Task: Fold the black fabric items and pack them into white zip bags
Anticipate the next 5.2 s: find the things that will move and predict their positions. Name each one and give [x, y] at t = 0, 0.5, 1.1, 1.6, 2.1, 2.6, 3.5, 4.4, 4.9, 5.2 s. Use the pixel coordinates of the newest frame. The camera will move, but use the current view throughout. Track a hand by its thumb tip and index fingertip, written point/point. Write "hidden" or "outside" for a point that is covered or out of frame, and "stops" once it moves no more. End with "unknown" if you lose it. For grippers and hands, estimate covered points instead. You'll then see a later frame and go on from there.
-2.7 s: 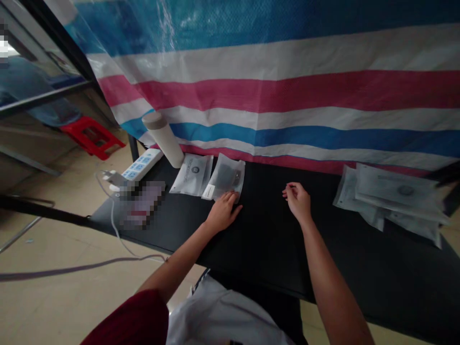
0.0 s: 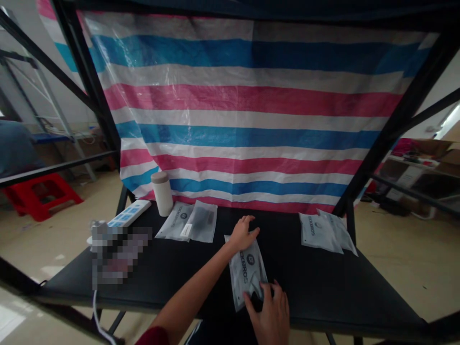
white zip bag with logo: [247, 271] [247, 289] [246, 298] [241, 269] [246, 267] [247, 239] [245, 239] [257, 247] stops
black fabric item: hidden hidden hidden hidden hidden hidden [257, 225] [247, 227] [248, 223] [250, 219]
left hand: [256, 231]/[253, 220] [254, 244]/[253, 246] [257, 251]/[259, 256] [250, 232]/[253, 235] [249, 262]/[245, 243] [247, 231]/[243, 220] [251, 242]/[244, 224] [236, 223]/[229, 212] [244, 234]/[236, 208] [228, 222]/[225, 212]
right hand: [247, 293]/[258, 286] [262, 256]/[259, 257] [261, 247]/[256, 254] [262, 287]/[258, 294] unknown

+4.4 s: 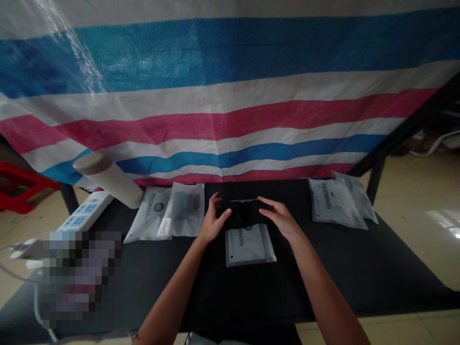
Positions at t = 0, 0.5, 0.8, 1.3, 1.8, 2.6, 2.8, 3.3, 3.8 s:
black fabric item: [244, 213] [246, 210] [247, 203] [249, 200] [255, 215] [241, 214] [243, 210] stops
left hand: [230, 210]/[218, 193] [241, 224]/[227, 193] [218, 210]/[213, 198] [224, 219]/[220, 193] [228, 209]/[232, 209] [219, 218]/[216, 210] [240, 220]/[230, 200] [239, 221]/[228, 202] [237, 219]/[228, 202]
right hand: [258, 209]/[257, 196] [265, 207]/[264, 192] [279, 198]/[280, 190] [280, 198]/[281, 186] [291, 194]/[286, 190] [260, 213]/[261, 201] [259, 222]/[260, 201] [261, 221]/[263, 201] [263, 216]/[263, 203]

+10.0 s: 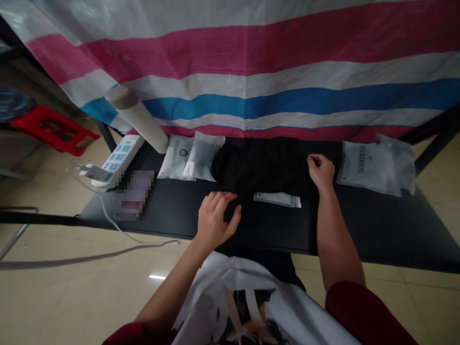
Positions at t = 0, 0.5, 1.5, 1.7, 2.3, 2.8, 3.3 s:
black fabric item: [262, 166] [262, 167] [277, 167] [278, 167] [271, 173] [265, 173] [260, 174]
left hand: [237, 205]/[233, 193] [232, 192]/[224, 178] [275, 206]/[280, 187] [259, 198]/[263, 174] [238, 194]/[242, 188] [238, 173]/[237, 165] [237, 176]/[233, 158]
right hand: [309, 158]/[307, 156] [308, 159]/[307, 156] [308, 158]/[306, 156] [307, 158]/[304, 157] [294, 212]/[291, 201] [294, 178]/[293, 179] [287, 178]/[293, 165]

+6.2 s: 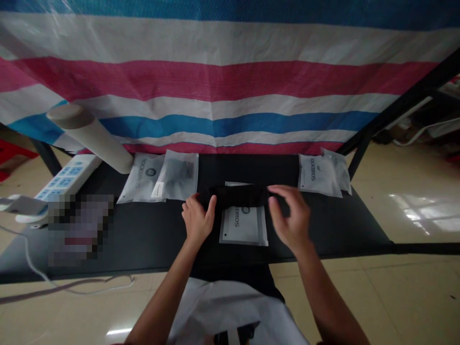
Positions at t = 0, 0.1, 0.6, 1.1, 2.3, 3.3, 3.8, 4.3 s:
white zip bag with logo: [244, 217] [244, 217] [244, 217] [244, 217] [244, 217] [224, 184] [229, 168] [232, 173]
black fabric item: [235, 196] [234, 196] [237, 197] [240, 196] [247, 203] [261, 176] [233, 194] [242, 189]
left hand: [213, 199]/[202, 196] [217, 199]/[203, 196] [219, 205]/[207, 199] [232, 208]/[236, 193] [252, 213]/[255, 199] [226, 207]/[230, 200] [222, 180]/[224, 182] [235, 191]/[239, 190]

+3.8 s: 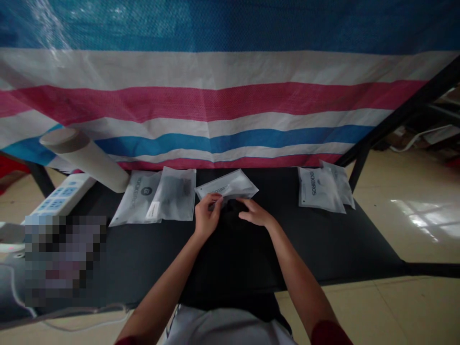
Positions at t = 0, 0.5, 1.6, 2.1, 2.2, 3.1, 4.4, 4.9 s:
white zip bag with logo: [227, 188] [230, 193] [230, 192] [237, 224] [236, 239] [153, 178] [161, 181] [161, 181]
black fabric item: [233, 213] [242, 207] hidden hidden hidden hidden hidden hidden
white zip bag with logo: [319, 189] [319, 189] [319, 189] [319, 189] [319, 189] [319, 189] [224, 261] [219, 252]
left hand: [220, 200]/[223, 201] [235, 211]/[239, 209] [241, 214]/[243, 214] [252, 257]/[258, 259] [244, 276]/[252, 278] [167, 249]/[172, 243] [218, 211]/[220, 215] [214, 203]/[217, 203]
right hand: [239, 214]/[227, 205] [245, 193]/[241, 193] [242, 210]/[251, 209] [255, 204]/[267, 209] [258, 202]/[269, 207] [182, 184]/[182, 176] [227, 218]/[226, 220] [229, 226]/[232, 237]

